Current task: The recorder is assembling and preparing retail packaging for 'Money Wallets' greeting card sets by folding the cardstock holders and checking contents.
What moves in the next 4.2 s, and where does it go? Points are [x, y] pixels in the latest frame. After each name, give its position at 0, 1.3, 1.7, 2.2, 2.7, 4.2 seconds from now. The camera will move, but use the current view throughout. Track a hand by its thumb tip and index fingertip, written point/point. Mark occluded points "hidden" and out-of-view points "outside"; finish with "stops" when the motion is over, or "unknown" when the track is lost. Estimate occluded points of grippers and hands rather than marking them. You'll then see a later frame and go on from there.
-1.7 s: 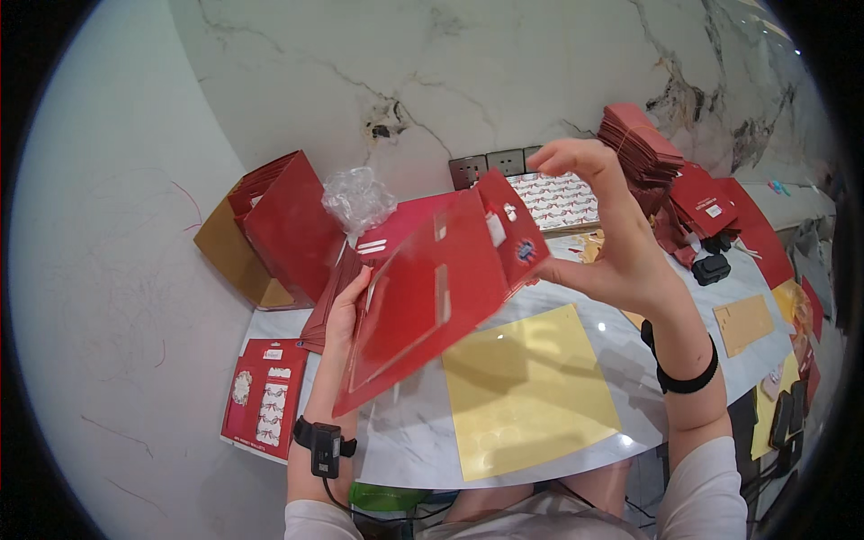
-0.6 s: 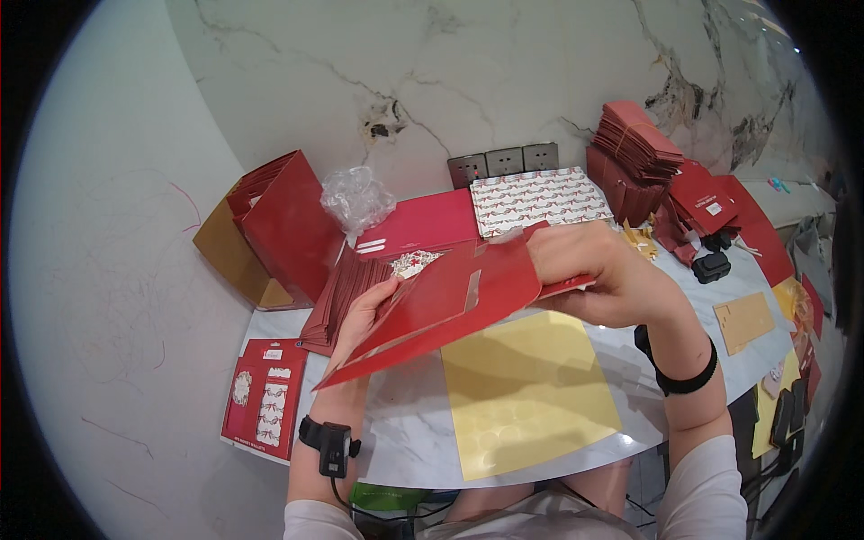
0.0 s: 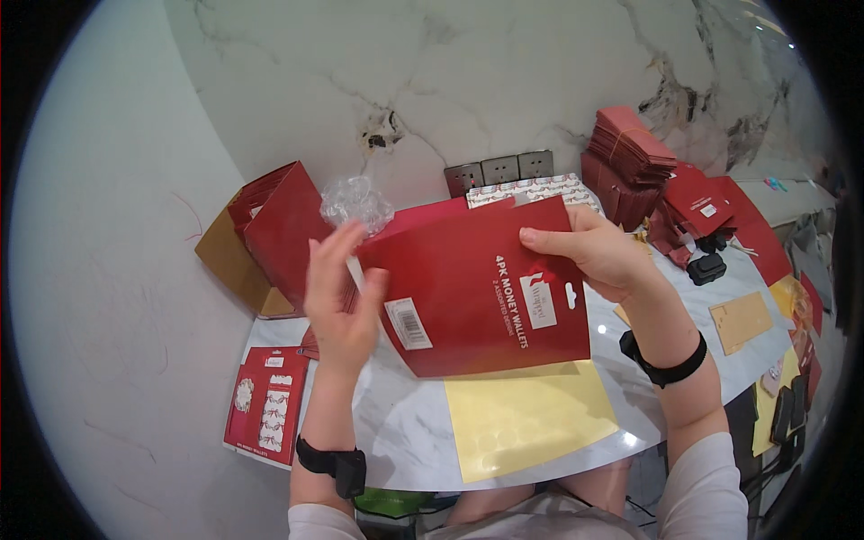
red cardstock money wallet holder: [473, 290] [494, 301] [503, 311] [500, 306] [498, 297] [523, 311]
left hand: [375, 267]/[352, 226] [488, 291]/[480, 230] [489, 298]/[489, 244] [491, 295]/[492, 247] [490, 303]/[488, 257] [464, 312]/[467, 267]
right hand: [524, 233]/[511, 229] [525, 281]/[509, 267] [537, 306]/[513, 287] [530, 287]/[514, 263] [535, 280]/[527, 261] [568, 256]/[558, 243]

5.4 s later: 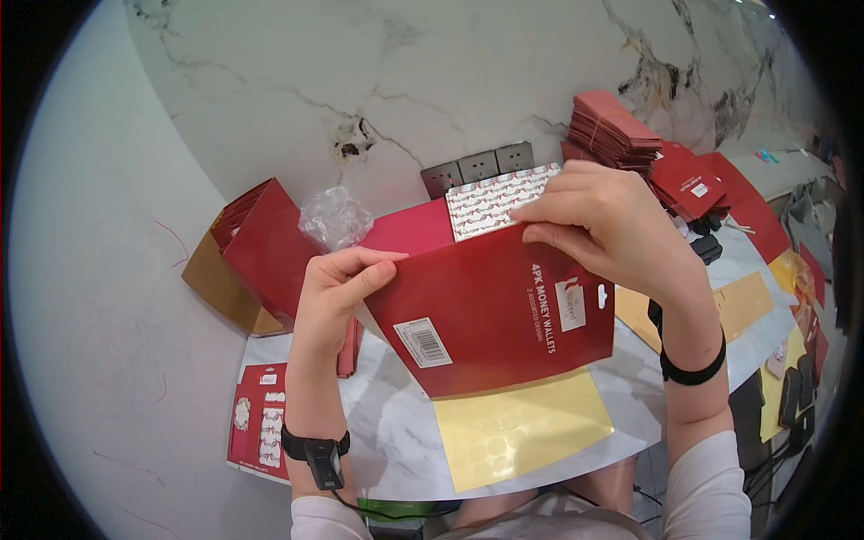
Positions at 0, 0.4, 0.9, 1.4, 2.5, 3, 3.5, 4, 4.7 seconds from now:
red cardstock money wallet holder: [489, 310] [414, 197] [436, 226] [458, 238] [473, 413] [454, 407] [459, 386] [442, 358] [396, 293]
left hand: [385, 264]/[399, 257] [328, 233]/[348, 222] [327, 225]/[367, 223] [332, 236]/[337, 211] [433, 342]/[440, 326] [402, 322]/[416, 315] [394, 320]/[395, 300] [346, 304]/[373, 291] [295, 357]/[284, 336]
right hand: [540, 237]/[528, 210] [521, 299]/[471, 267] [512, 227]/[486, 188] [536, 161]/[537, 114] [536, 346]/[535, 319] [508, 352]/[509, 326] [495, 304]/[492, 270] [488, 265]/[492, 248] [548, 228]/[525, 210]

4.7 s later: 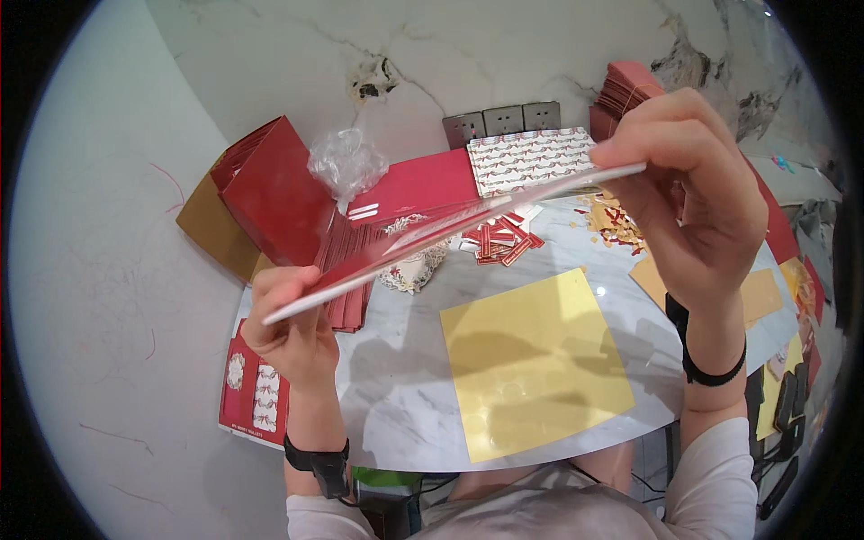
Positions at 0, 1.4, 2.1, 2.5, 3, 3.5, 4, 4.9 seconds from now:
red cardstock money wallet holder: [445, 227] [488, 262] stops
left hand: [305, 305]/[294, 279] [491, 360]/[496, 329] [489, 348]/[492, 333] [482, 335]/[482, 317] [479, 337]/[490, 316] [473, 361]/[492, 326] [477, 370]/[485, 316] [473, 352]/[484, 319]
right hand: [620, 173]/[608, 147] [568, 330]/[569, 308] [559, 327]/[551, 314] [545, 311]/[546, 303] [541, 306]/[548, 299] [543, 334]/[545, 300] [526, 365]/[520, 313] [551, 331]/[539, 311]

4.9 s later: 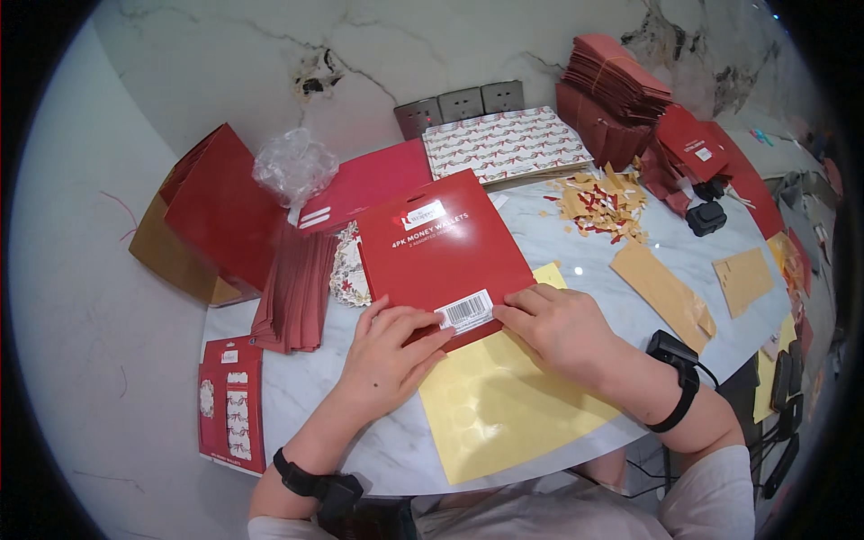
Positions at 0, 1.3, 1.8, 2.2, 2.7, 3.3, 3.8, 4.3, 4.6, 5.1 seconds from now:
left hand: [440, 363]/[449, 327] [446, 356]/[443, 349] [450, 371]/[472, 348] [449, 372]/[470, 350] [440, 370]/[471, 348] [437, 373]/[467, 346] [423, 363]/[414, 351] [421, 361]/[398, 348] [407, 365]/[387, 353] [400, 372]/[385, 362]
right hand: [525, 334]/[509, 313] [510, 340]/[509, 333] [508, 331]/[514, 326] [529, 322]/[528, 314] [531, 324]/[528, 318] [489, 368]/[475, 346] [496, 369]/[466, 346] [498, 365]/[468, 353] stops

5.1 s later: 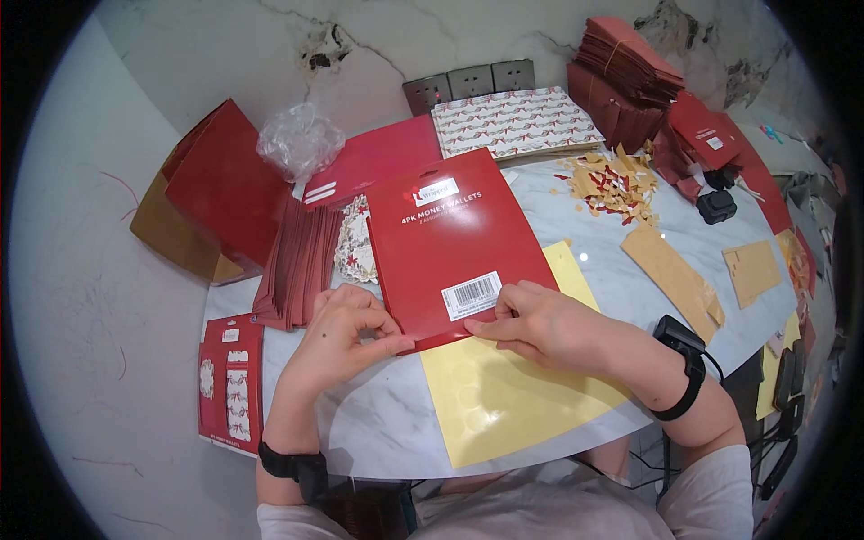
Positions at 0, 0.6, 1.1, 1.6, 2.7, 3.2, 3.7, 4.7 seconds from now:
red cardstock money wallet holder: [455, 246] [454, 245] [453, 247] [457, 244] [420, 265] [467, 282] [469, 327] [489, 380]
left hand: [404, 351]/[389, 340] [402, 361]/[390, 343] [407, 363]/[389, 352] [410, 348]/[395, 345] [295, 292]/[347, 258] [355, 283]/[359, 254] [376, 298]/[380, 264] [407, 349]/[403, 287]
right hand: [504, 347]/[476, 333] [500, 345]/[473, 333] [501, 348]/[474, 335] [502, 338]/[478, 312] [538, 250]/[556, 268] [552, 243]/[573, 238] [549, 272]/[572, 238] [531, 344]/[531, 272]

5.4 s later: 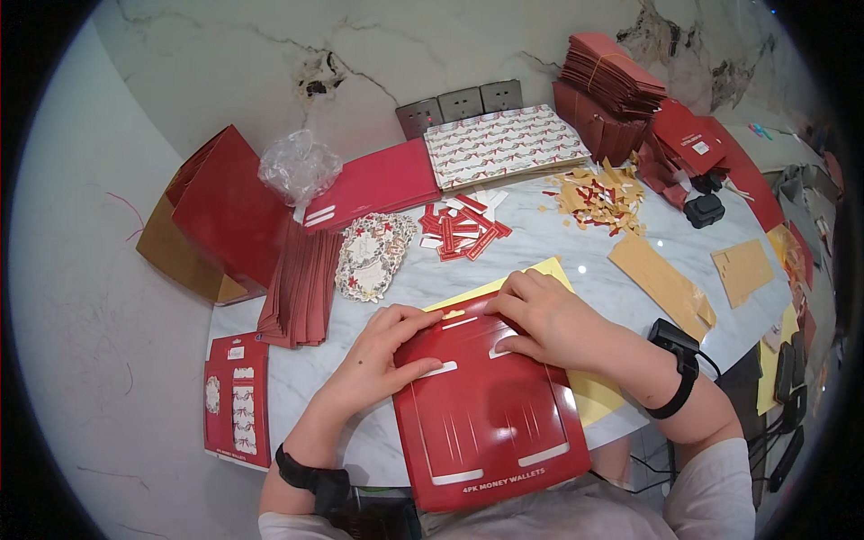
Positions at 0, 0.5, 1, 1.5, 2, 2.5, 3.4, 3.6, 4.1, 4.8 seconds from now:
red cardstock money wallet holder: [486, 405] [483, 410] [483, 401] [481, 401] [479, 398] [480, 399] [480, 400] [484, 393] [498, 390] [496, 390]
left hand: [437, 364]/[441, 318] [436, 362]/[444, 329] [423, 350]/[437, 331] [410, 355]/[428, 342] [396, 400]/[436, 357] [397, 406]/[436, 359] [394, 404]/[438, 356] [399, 398]/[438, 353] [457, 353]/[450, 340] [472, 347]/[476, 334]
right hand: [500, 348]/[495, 312] [506, 339]/[500, 323] [506, 336]/[499, 323] [506, 346]/[496, 336] [514, 363]/[496, 346] [484, 382]/[463, 341] [545, 342]/[563, 336] [557, 328]/[564, 322] [524, 328]/[519, 326] [520, 328]/[514, 325]

